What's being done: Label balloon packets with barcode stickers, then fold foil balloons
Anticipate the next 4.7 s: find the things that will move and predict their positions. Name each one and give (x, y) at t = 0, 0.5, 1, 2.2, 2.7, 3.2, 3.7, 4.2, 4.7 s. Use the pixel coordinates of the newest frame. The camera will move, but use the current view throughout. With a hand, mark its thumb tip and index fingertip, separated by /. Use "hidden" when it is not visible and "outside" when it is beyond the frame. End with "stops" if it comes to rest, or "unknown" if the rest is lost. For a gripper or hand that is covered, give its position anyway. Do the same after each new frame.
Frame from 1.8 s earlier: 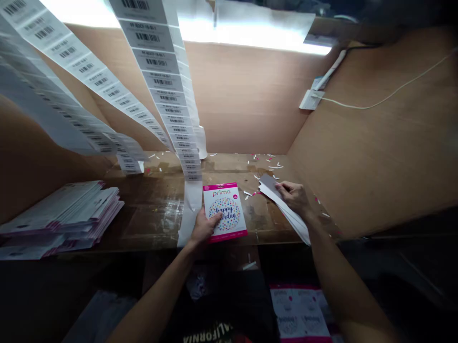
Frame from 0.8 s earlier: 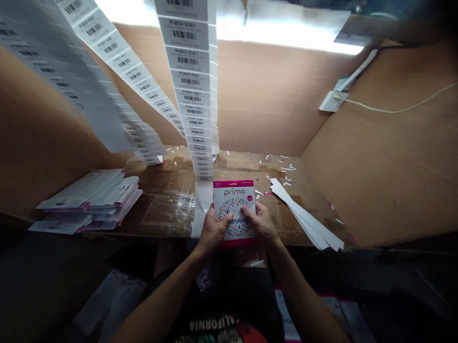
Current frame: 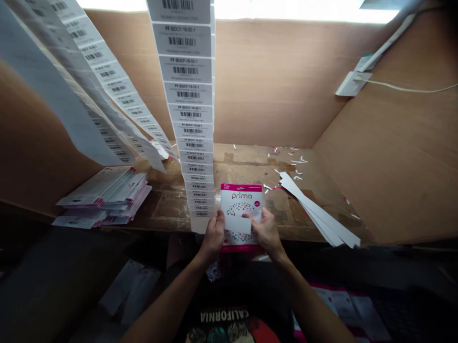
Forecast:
bundle of pink birthday balloon packets: (241, 217) (242, 221) (240, 221) (231, 227) (139, 193) (107, 203) (182, 163) (199, 165) (194, 174)
white paper band: (237, 224) (242, 225) (240, 224) (233, 230) (148, 205) (116, 214) (184, 166) (201, 168) (195, 177)
long strip of barcode stickers: (190, 114) (190, 114) (190, 114) (190, 114) (148, 81) (170, 99) (190, 94) (193, 93) (193, 131)
barcode sticker: hidden hidden hidden hidden hidden hidden (187, 212) (213, 217) (260, 219)
left hand: (222, 210)/(230, 214) (233, 218)/(236, 217) (232, 218)/(234, 218) (229, 229)/(231, 222) (141, 217)/(136, 199) (105, 219)/(119, 201) (184, 173)/(179, 163) (203, 173)/(198, 167) (199, 183)/(194, 177)
right hand: (244, 214)/(248, 209) (244, 220)/(247, 211) (241, 223)/(245, 212) (234, 225)/(238, 216) (194, 224)/(198, 195) (175, 232)/(178, 217) (180, 222)/(181, 220) (221, 221)/(219, 213) (266, 228)/(268, 227)

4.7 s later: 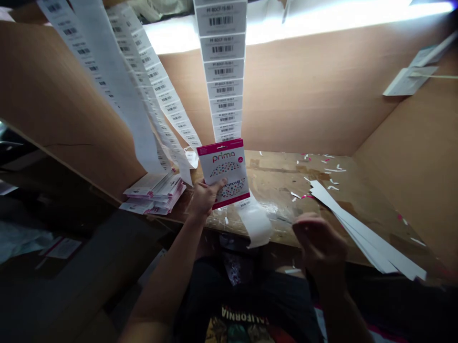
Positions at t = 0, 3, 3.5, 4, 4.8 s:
bundle of pink birthday balloon packets: hidden (158, 259) (283, 213) (275, 206) (274, 211)
left hand: (229, 181)/(224, 176) (121, 286)/(144, 267) (274, 219)/(263, 195) (276, 204)/(268, 196) (272, 204)/(265, 198)
right hand: (292, 228)/(294, 227) (234, 294)/(231, 278) (292, 222)/(289, 213) unknown

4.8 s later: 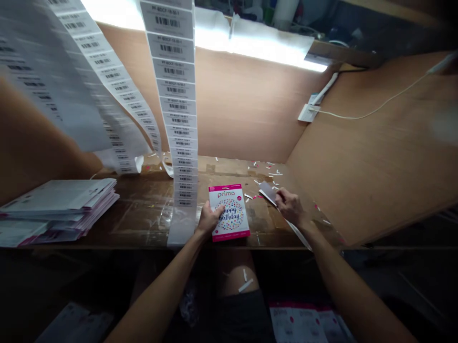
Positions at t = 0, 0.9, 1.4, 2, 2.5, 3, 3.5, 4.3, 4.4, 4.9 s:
bundle of pink birthday balloon packets: (229, 212) (230, 236) (229, 249) (224, 252) (207, 244) (148, 210) (142, 164) (189, 211) (189, 210) (193, 213)
white paper band: (284, 212) (230, 229) (230, 241) (220, 252) (201, 245) (146, 209) (144, 165) (189, 208) (189, 208) (193, 210)
long strip of barcode stickers: (180, 122) (180, 122) (180, 122) (180, 122) (180, 122) (177, 89) (169, 98) (163, 148) (165, 151) (170, 160)
left hand: (227, 205)/(221, 201) (227, 223)/(218, 215) (214, 246)/(226, 241) (207, 245)/(214, 249) (207, 249)/(207, 241) (152, 216)/(144, 207) (150, 171)/(146, 164) (188, 214)/(187, 209) (189, 214)/(187, 208) (194, 218)/(192, 210)
right hand: (276, 196)/(274, 199) (241, 223)/(240, 223) (243, 240)/(238, 234) (233, 244)/(234, 238) (215, 241)/(218, 234) (188, 174)/(194, 174) (181, 191)/(189, 182) (205, 258)/(204, 255) (206, 261)/(205, 261) (213, 263)/(212, 262)

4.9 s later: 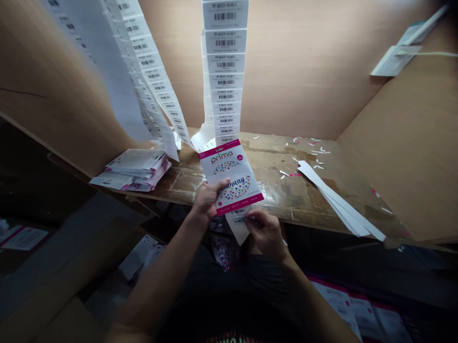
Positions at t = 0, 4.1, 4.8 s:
bundle of pink birthday balloon packets: hidden (189, 202) (270, 180)
long strip of barcode stickers: (225, 105) (219, 76) (219, 76)
left hand: (231, 181)/(229, 175) (150, 209)/(161, 197) (265, 182)/(259, 177)
right hand: (246, 220)/(246, 219) (255, 241)/(275, 203) (295, 190)/(306, 174)

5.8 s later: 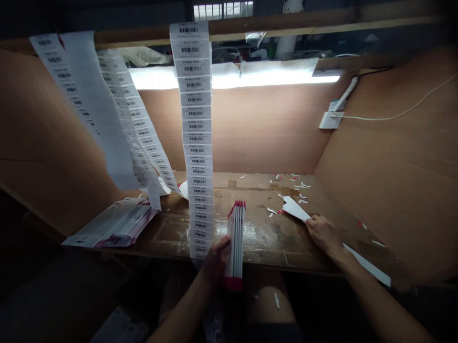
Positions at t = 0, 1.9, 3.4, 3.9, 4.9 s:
bundle of pink birthday balloon packets: (235, 244) (254, 282) (200, 195) (207, 198) (193, 185)
white paper band: (336, 244) (240, 271) (203, 195) (209, 196) (195, 184)
long strip of barcode stickers: (197, 143) (197, 143) (203, 148) (201, 153) (184, 159)
left hand: (231, 237)/(234, 237) (241, 273)/(253, 269) (197, 199)/(194, 192) (205, 197)/(201, 192) (193, 185)/(188, 181)
right hand: (308, 220)/(309, 226) (269, 271)/(267, 268) (213, 240)/(225, 232) (226, 255)/(230, 243) (228, 286)/(228, 281)

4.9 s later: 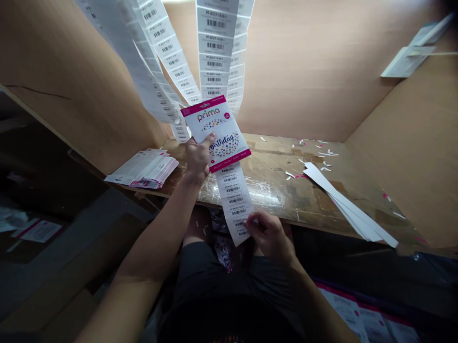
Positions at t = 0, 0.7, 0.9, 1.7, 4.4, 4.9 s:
bundle of pink birthday balloon packets: (215, 133) (216, 133) (218, 134) (229, 184) hidden hidden
bundle of pink birthday balloon packets: hidden hidden hidden hidden (252, 230) (267, 228)
white paper band: (218, 132) (219, 131) (221, 132) (229, 185) hidden hidden
long strip of barcode stickers: (215, 91) (216, 92) (219, 94) (224, 98) stops
barcode sticker: (242, 232) (242, 233) (241, 230) (232, 182) hidden hidden
left hand: (217, 133)/(210, 129) (219, 132)/(210, 125) (220, 133)/(212, 127) (227, 183)/(223, 178) (149, 181)/(153, 170) unknown
right hand: (246, 224)/(246, 221) (250, 232)/(250, 226) (249, 230)/(249, 229) (237, 184)/(244, 183) (260, 230)/(258, 221) (286, 225)/(278, 220)

